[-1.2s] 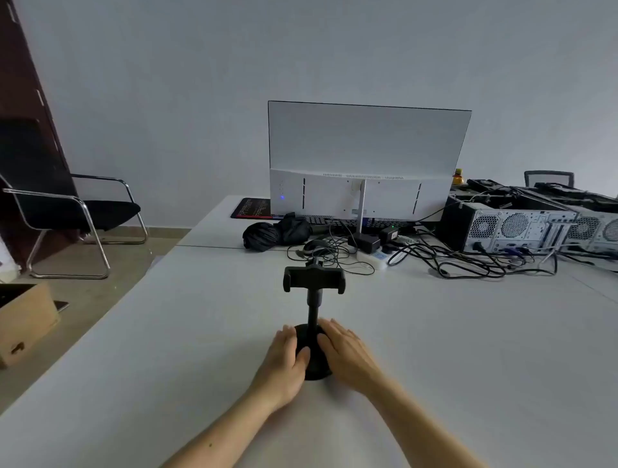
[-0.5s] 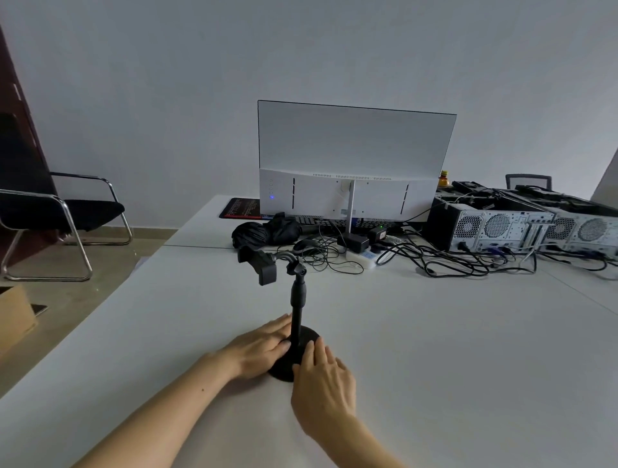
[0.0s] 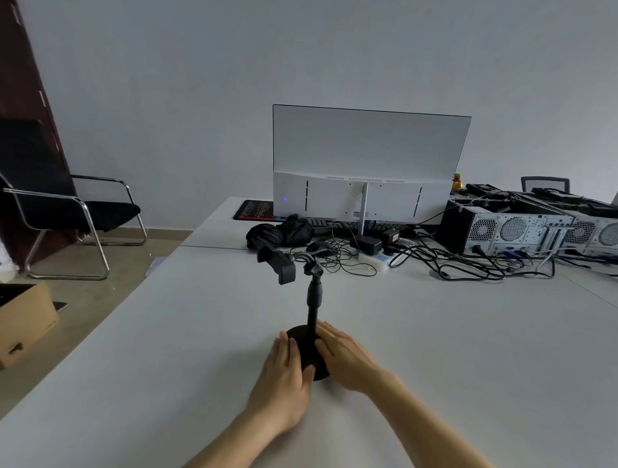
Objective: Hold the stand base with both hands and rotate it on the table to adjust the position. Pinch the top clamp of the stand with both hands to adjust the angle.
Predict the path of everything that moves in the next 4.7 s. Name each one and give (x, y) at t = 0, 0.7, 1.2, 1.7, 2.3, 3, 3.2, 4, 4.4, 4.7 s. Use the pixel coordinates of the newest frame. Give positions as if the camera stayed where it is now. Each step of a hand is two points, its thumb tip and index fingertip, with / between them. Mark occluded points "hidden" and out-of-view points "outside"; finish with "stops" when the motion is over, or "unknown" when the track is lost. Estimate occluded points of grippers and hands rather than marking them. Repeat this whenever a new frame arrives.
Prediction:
left hand: (307, 361)/(287, 334) (299, 349)/(288, 321) (252, 252)/(261, 244) (271, 258)/(273, 232) (272, 261)/(275, 233) (274, 262)/(278, 237) (271, 261)/(274, 233) stops
right hand: (318, 336)/(312, 322) (314, 347)/(317, 336) (292, 282)/(313, 256) (290, 262)/(293, 244) (278, 253)/(281, 246) (287, 223)/(286, 240) (279, 260)/(281, 244) (281, 262)/(283, 253) (283, 228)/(285, 265) (279, 264)/(280, 248)

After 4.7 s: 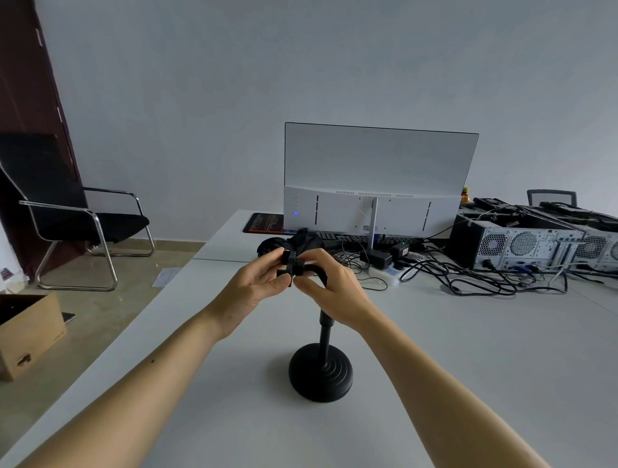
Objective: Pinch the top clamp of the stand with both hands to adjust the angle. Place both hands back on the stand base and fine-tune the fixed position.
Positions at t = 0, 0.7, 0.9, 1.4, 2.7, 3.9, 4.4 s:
left hand: (291, 277)/(290, 249) (292, 278)/(289, 249) (294, 277)/(288, 248) (300, 348)/(296, 315) (321, 381)/(304, 347) (325, 380)/(306, 342) (333, 385)/(302, 347)
right hand: (297, 281)/(297, 264) (296, 252)/(295, 284) (299, 250)/(294, 283) (343, 334)/(351, 318) (333, 388)/(332, 340) (333, 389)/(337, 345) (341, 383)/(331, 342)

